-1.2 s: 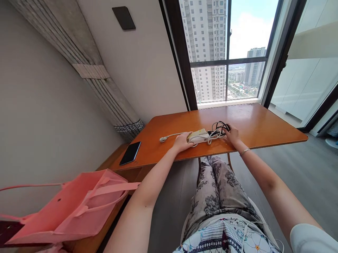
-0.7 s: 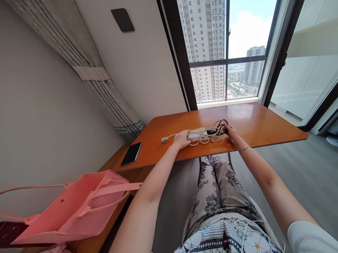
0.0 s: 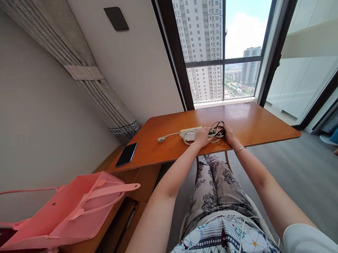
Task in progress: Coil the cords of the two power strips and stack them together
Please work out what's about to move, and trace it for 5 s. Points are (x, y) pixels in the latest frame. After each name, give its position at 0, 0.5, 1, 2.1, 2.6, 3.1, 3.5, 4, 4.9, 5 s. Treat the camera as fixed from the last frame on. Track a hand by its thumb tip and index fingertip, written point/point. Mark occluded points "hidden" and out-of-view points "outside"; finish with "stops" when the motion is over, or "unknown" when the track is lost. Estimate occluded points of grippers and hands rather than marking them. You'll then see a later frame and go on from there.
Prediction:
white power strip with black cord: (192, 136) (196, 134) (189, 140) (194, 139) (193, 132) (191, 128) (198, 132) (201, 135) (201, 138) (198, 138)
left hand: (213, 137)/(212, 129) (193, 123)/(190, 124) (205, 128)/(204, 132) (194, 133)/(192, 132) (196, 136)/(193, 129) (193, 130)/(190, 125) (200, 134)/(198, 129) (202, 137)/(199, 132) (200, 142)/(201, 135) (197, 141)/(197, 135)
right hand: (223, 123)/(219, 128) (221, 125)/(220, 128) (220, 126)/(220, 128) (211, 139)/(216, 125) (213, 136)/(217, 125) (213, 136)/(215, 127) (215, 132)/(213, 129) (212, 127)/(215, 121) (216, 122)/(214, 120) (219, 121)/(216, 119)

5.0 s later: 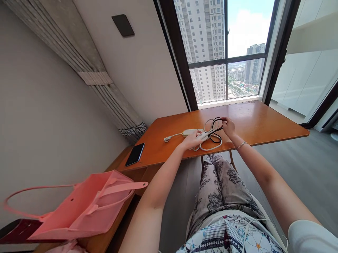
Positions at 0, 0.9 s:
right hand: (222, 121)/(220, 118) (216, 129)/(216, 124)

